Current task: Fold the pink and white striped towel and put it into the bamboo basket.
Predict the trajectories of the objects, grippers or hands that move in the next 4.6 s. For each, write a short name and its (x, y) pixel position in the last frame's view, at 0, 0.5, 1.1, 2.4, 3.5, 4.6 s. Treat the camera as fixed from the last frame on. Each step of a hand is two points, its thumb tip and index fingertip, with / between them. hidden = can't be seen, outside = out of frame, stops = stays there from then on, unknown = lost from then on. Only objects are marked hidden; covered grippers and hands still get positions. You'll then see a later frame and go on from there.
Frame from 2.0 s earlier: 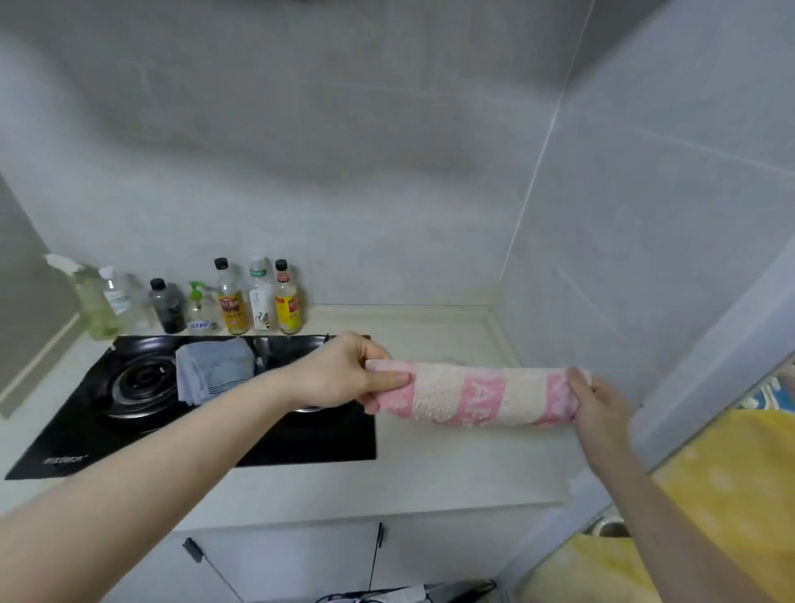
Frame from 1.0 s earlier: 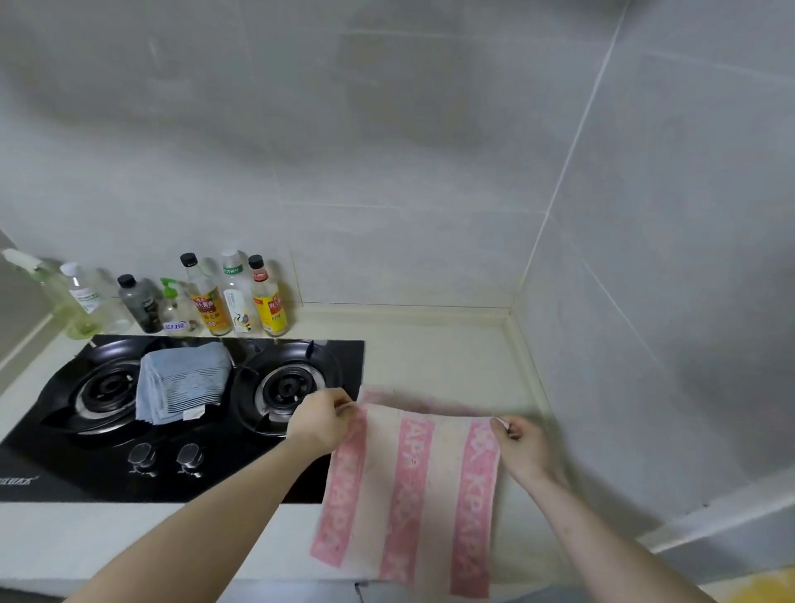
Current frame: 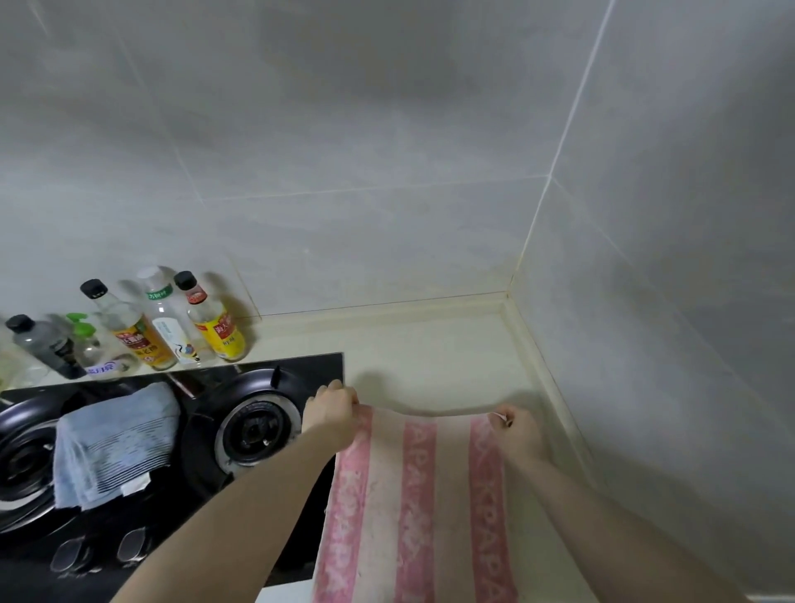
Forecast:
pink and white striped towel: (416, 510) (416, 503) (419, 497) (419, 482) (434, 538) (448, 564)
left hand: (354, 404)/(356, 403) (354, 428)/(369, 410) (357, 416)/(367, 410) (370, 401)/(378, 381) (340, 556)/(357, 548) outside/(440, 578)
right hand: (494, 423)/(494, 429) (486, 432)/(477, 421) (491, 424)/(488, 421) (472, 417)/(477, 398) (531, 555)/(514, 552) (518, 583)/(515, 568)

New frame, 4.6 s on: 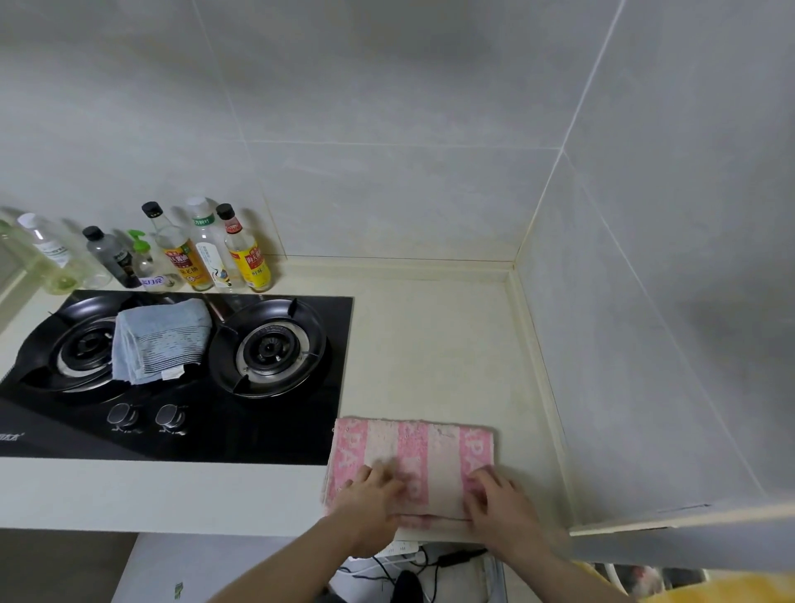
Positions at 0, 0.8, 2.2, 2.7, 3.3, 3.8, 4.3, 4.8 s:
pink and white striped towel: (412, 470) (419, 480) (402, 481) (410, 480) (409, 487) (414, 498) (414, 480) (421, 486)
left hand: (395, 509)/(404, 479) (407, 525)/(420, 489) (367, 473)/(358, 451) (391, 469)/(355, 449) (384, 465)/(365, 429) (389, 466)/(411, 432) (391, 456)/(391, 447) (395, 502)/(403, 482)
right hand: (469, 494)/(469, 485) (475, 475)/(480, 476) (420, 469)/(412, 449) (431, 463)/(447, 446) (444, 471)/(443, 460) (431, 469)/(425, 463) (437, 462)/(426, 447) (452, 501)/(438, 490)

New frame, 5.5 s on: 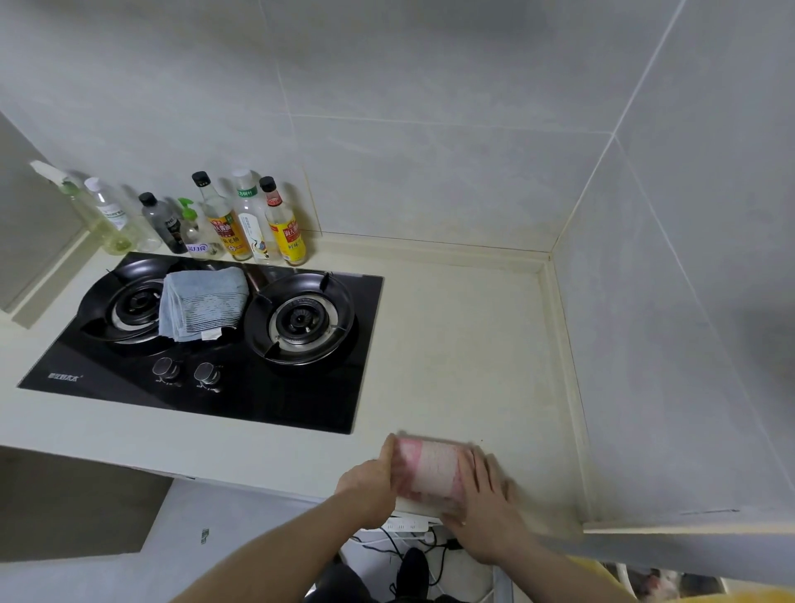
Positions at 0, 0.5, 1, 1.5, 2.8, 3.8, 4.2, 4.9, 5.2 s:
pink and white striped towel: (431, 471) (423, 466) (422, 471) (386, 470) outside hidden hidden hidden hidden
left hand: (393, 476)/(389, 430) (391, 468)/(391, 427) (398, 480)/(381, 456) (351, 476)/(345, 471) unknown
right hand: (440, 508)/(468, 448) (435, 484)/(444, 445) (444, 482)/(466, 435) (400, 484)/(411, 454) outside unknown

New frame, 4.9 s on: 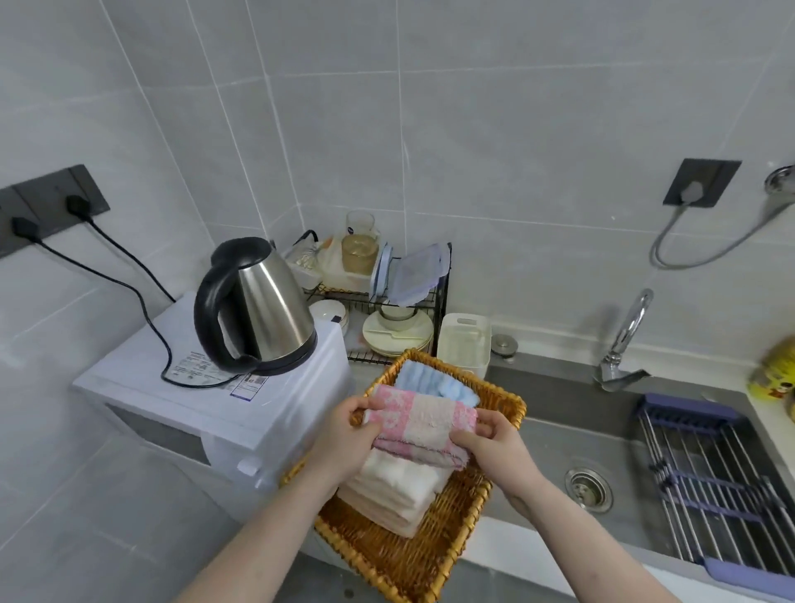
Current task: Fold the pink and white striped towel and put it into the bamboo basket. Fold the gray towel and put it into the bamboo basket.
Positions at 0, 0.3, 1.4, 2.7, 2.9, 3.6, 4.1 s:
pink and white striped towel: (420, 425) (427, 384) (432, 381) (429, 381) (429, 381) hidden hidden
left hand: (381, 419)/(385, 404) (388, 375)/(397, 367) (420, 393)/(431, 372) (507, 422)/(536, 405) (637, 551)/(685, 537) unknown
right hand: (447, 432)/(465, 411) (451, 394)/(467, 384) (446, 398)/(463, 384) (586, 489)/(618, 457) outside unknown

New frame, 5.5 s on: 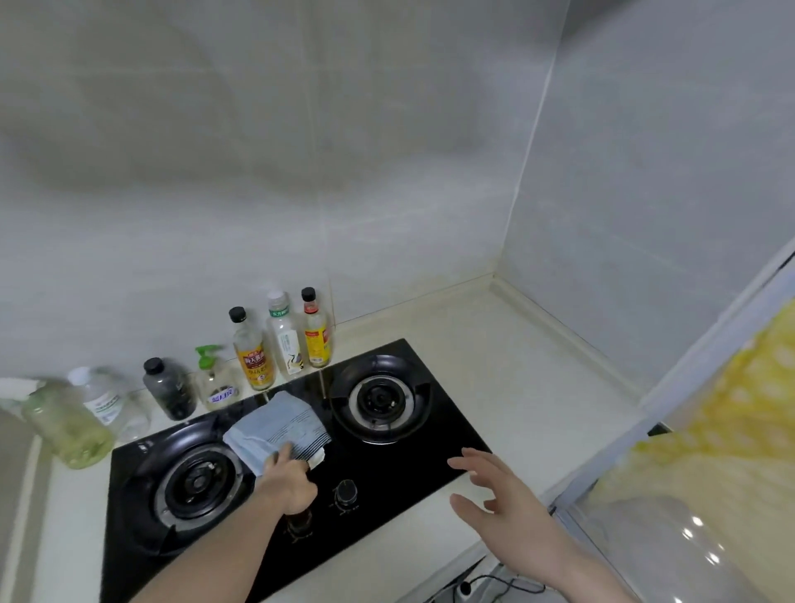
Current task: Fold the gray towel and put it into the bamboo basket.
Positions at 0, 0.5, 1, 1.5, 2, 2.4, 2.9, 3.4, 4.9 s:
blue-gray towel with dark pattern: (276, 433) (280, 437) (280, 430) (316, 423) (479, 440) (508, 442) (560, 519) (549, 551) (569, 181)
left hand: (306, 486)/(305, 464) (272, 428)/(282, 422) (316, 462)/(318, 444) (325, 365)/(313, 360) (430, 300)/(429, 314) (474, 342)/(467, 359) (463, 426)/(468, 461) (438, 441)/(452, 472) (543, 9)/(533, 53)
right hand: (453, 494)/(446, 460) (439, 452)/(431, 425) (470, 420)/(457, 400) (493, 396)/(481, 378) (471, 391)/(460, 372) (530, 335)/(537, 348) (569, 395)/(576, 411) (598, 438)/(626, 445) (679, 13)/(671, 33)

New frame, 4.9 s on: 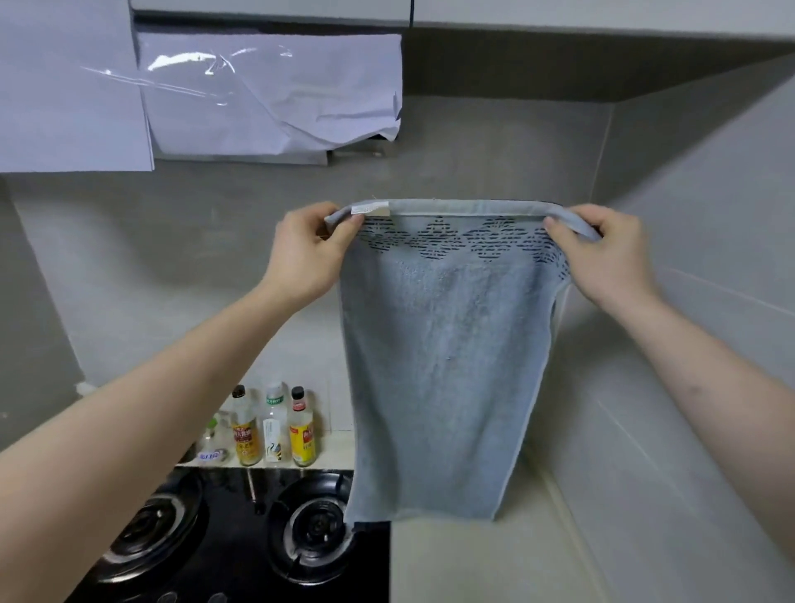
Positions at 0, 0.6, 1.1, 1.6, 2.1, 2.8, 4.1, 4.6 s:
blue-gray towel with dark pattern: (445, 354) (480, 513) outside outside outside outside outside (461, 597)
left hand: (355, 215)/(332, 247) (369, 476)/(362, 512) outside outside (377, 562)/(358, 585) (394, 522)/(387, 533) (400, 535)/(406, 524) (386, 529)/(393, 527)
right hand: (549, 217)/(550, 232) (579, 482)/(560, 457) outside outside (520, 588)/(522, 579) (509, 564)/(510, 561) (517, 568)/(513, 567) (528, 541)/(516, 530)

